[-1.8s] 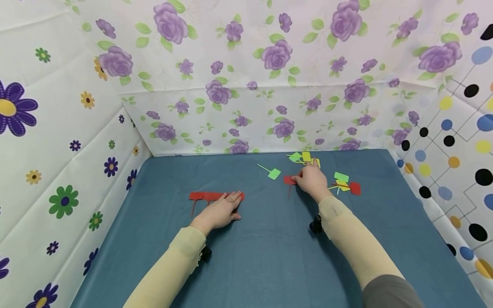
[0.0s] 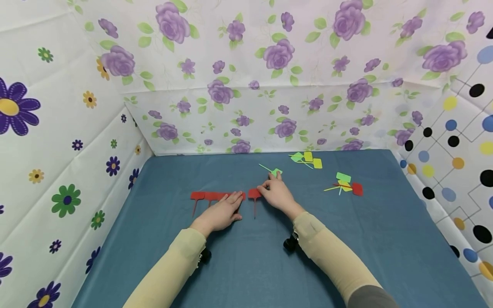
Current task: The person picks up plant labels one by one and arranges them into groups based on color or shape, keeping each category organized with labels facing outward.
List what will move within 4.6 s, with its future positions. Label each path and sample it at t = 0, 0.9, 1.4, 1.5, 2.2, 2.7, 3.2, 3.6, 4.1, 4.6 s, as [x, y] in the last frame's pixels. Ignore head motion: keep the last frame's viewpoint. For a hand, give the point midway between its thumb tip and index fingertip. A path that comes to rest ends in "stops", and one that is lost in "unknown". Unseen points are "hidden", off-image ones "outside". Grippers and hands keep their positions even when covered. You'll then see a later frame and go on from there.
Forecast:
right hand: [256, 188] [253, 191] [255, 193] [255, 193] [256, 194] [257, 194] [257, 194] [258, 193] [261, 191] [271, 190]

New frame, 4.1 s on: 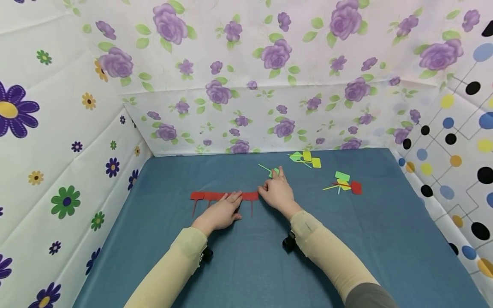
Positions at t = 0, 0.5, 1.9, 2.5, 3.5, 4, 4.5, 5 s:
right hand: [260, 191] [270, 189] [333, 186] [353, 187] [353, 190] [353, 190] [351, 189] [350, 185]

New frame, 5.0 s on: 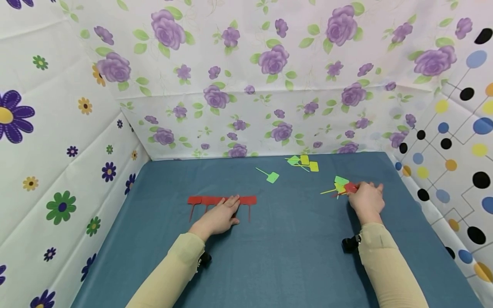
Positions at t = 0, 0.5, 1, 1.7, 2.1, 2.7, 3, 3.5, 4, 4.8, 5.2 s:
red plant label: [350, 188] [350, 188] [348, 189] [324, 191] [316, 187] [305, 190] [302, 190] [288, 192] [274, 196] [268, 198] [265, 199]
right hand: [347, 189] [348, 191] [346, 190] [324, 195] [317, 190] [307, 192] [304, 188] [290, 189] [276, 192] [269, 192] [267, 194]

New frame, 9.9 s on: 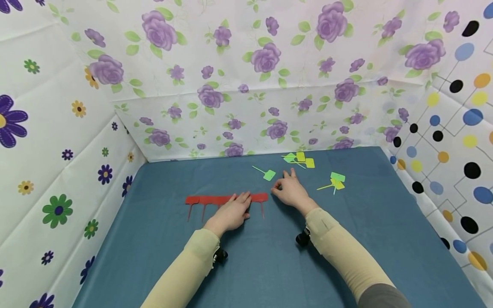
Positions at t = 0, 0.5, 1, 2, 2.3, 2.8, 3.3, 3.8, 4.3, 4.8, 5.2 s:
right hand: [269, 190] [269, 189] [270, 173] stops

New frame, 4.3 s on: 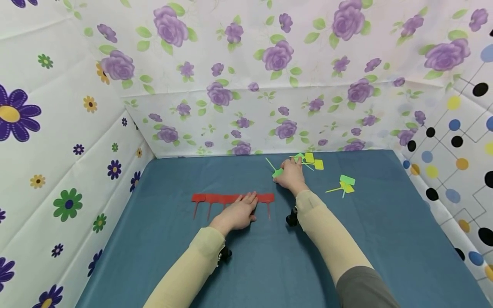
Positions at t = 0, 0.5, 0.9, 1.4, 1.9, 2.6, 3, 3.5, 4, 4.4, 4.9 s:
green plant label: [277, 173] [280, 174] [280, 173] [286, 168] [294, 169] [293, 168] [291, 168] [286, 164] [287, 173] [285, 174] [283, 172]
right hand: [274, 174] [276, 174] [276, 175] [282, 170] [292, 172] [291, 174] [291, 171] [285, 165] [288, 173] stops

